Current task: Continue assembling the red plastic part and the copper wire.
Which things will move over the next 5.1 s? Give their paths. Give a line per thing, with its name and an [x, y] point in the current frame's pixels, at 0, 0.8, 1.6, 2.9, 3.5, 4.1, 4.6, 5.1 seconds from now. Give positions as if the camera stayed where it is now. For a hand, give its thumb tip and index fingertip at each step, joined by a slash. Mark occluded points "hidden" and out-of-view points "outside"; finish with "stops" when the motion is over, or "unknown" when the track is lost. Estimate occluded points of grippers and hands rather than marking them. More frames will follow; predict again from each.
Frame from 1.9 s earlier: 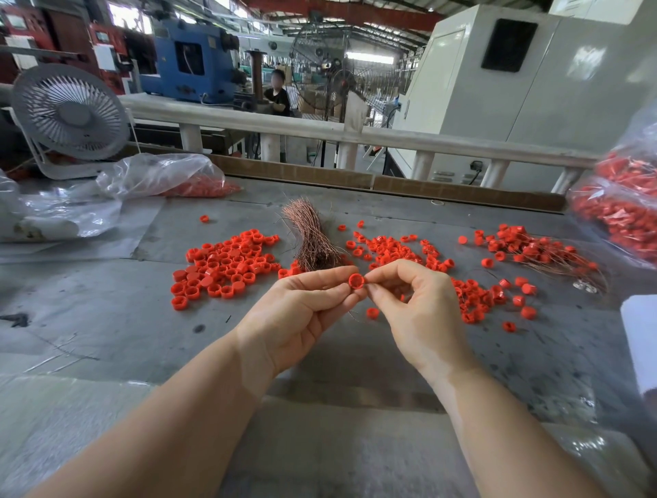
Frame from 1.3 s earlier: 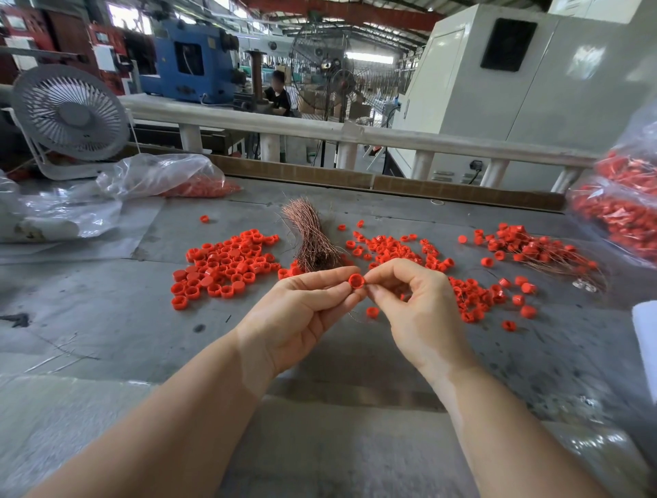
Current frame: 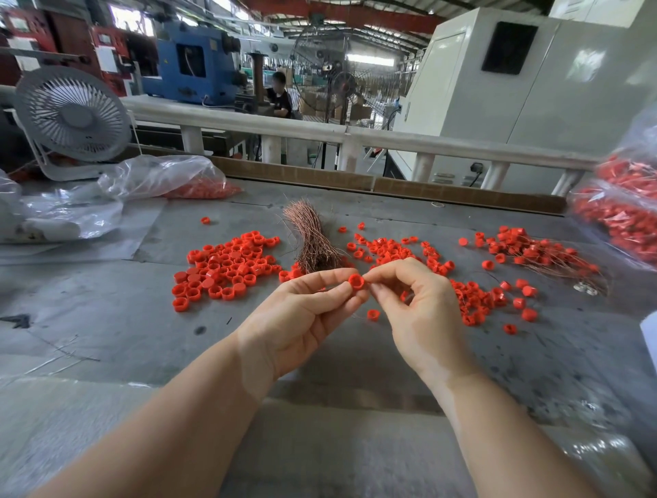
red plastic cap: [356, 281] [357, 283] [357, 281] [348, 270] [337, 263] [340, 269] [349, 273] [353, 277]
thin copper wire: [366, 283] [366, 285] [366, 285] [360, 280] [350, 272] hidden hidden hidden
red plastic cap: hidden hidden hidden [310, 362] [320, 383] stops
left hand: [351, 289]/[361, 276] [351, 291]/[359, 275] [352, 289]/[363, 276] [342, 279]/[353, 262] [333, 273]/[344, 258] [337, 274]/[342, 262] [345, 277]/[353, 265] [349, 282]/[356, 267]
right hand: [370, 281]/[359, 281] [365, 284]/[357, 284] [367, 280]/[360, 283] [363, 282]/[359, 285] [366, 290]/[343, 272] [377, 303]/[368, 293] [369, 280]/[371, 279] [361, 276]/[359, 268]

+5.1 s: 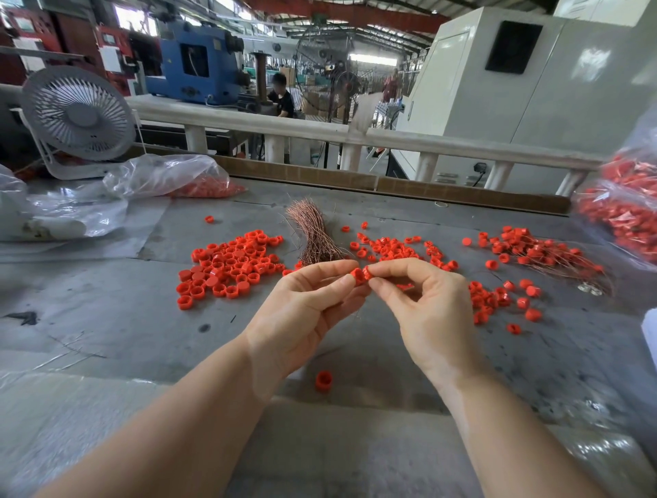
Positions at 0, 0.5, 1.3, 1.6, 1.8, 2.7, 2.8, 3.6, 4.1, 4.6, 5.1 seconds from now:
red plastic cap: [357, 276] [359, 278] [361, 280] [362, 282] [361, 282] [363, 281] [362, 284] [363, 287] [368, 287] stops
small red plastic insert: [366, 274] [362, 277] [363, 280] [364, 282] [363, 282] [365, 281] [364, 284] [364, 287] [369, 287] stops
left hand: [353, 282]/[360, 267] [356, 284]/[365, 273] [358, 286]/[364, 274] [359, 286]/[363, 274] [360, 288]/[363, 274] [360, 287]/[365, 274] [363, 288]/[365, 276] [357, 286]/[365, 279] [354, 276]/[373, 286] stops
right hand: [365, 276]/[364, 267] [363, 283]/[359, 279] [362, 286]/[360, 284] [363, 288]/[360, 288] [362, 288]/[359, 288] [361, 285]/[361, 282] [362, 287]/[362, 284] [353, 294]/[362, 284] [363, 289]/[372, 289] stops

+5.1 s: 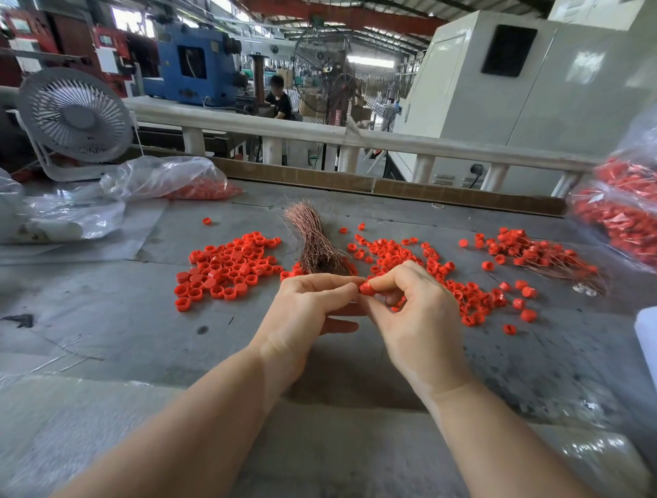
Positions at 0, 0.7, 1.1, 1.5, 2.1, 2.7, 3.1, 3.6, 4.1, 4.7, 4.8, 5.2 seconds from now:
red plastic cap: [366, 289] [358, 281] [357, 282] [358, 281] [355, 281] [362, 287] [368, 288] [370, 290] [362, 291] [359, 284] stops
left hand: [356, 288]/[371, 282] [355, 284]/[362, 275] [353, 284]/[360, 274] [351, 288]/[360, 275] [351, 286]/[359, 273] [355, 287]/[365, 283] [357, 282]/[373, 286] [361, 283]/[376, 289] [361, 288]/[361, 282] [356, 287]/[362, 276] stops
right hand: [360, 291]/[369, 290] [361, 282]/[359, 279] [361, 284]/[357, 282] [360, 283]/[359, 279] [355, 289]/[351, 280] [358, 291]/[363, 289] [364, 288]/[370, 291] [365, 290]/[374, 295] [361, 291]/[363, 287] stops

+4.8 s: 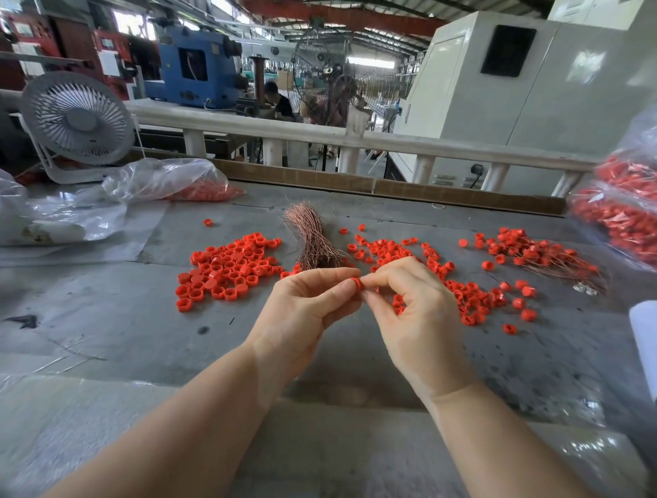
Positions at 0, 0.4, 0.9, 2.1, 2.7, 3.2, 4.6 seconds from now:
thin copper wire: hidden hidden hidden [369, 300] [364, 297] [363, 291] [368, 286]
right hand: [364, 285]/[362, 285] [363, 285]/[362, 283] [358, 290]/[351, 283] [379, 294]/[372, 294] [366, 286]/[362, 285] stops

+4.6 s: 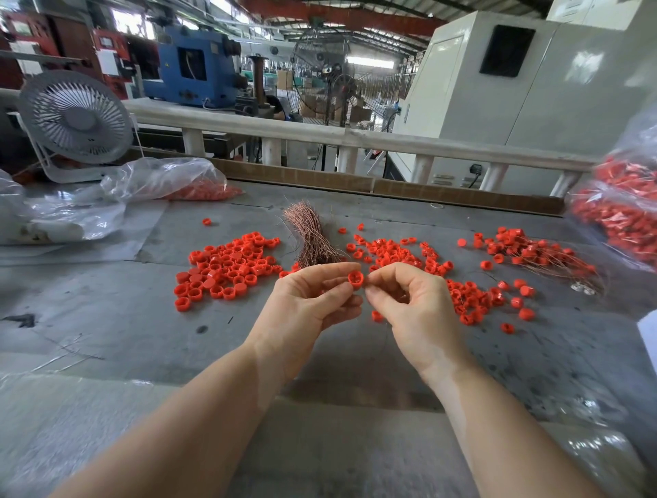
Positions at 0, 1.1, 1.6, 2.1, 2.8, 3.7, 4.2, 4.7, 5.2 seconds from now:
thin copper wire: [365, 285] [366, 284] [371, 290] [376, 295] [372, 292] [369, 294] [373, 293] [370, 292] [369, 288]
left hand: [357, 289]/[364, 271] [359, 287]/[371, 269] [362, 289]/[378, 273] [359, 291]/[376, 273] [358, 291]/[374, 273] [358, 293]/[370, 271] [353, 287]/[369, 270] stops

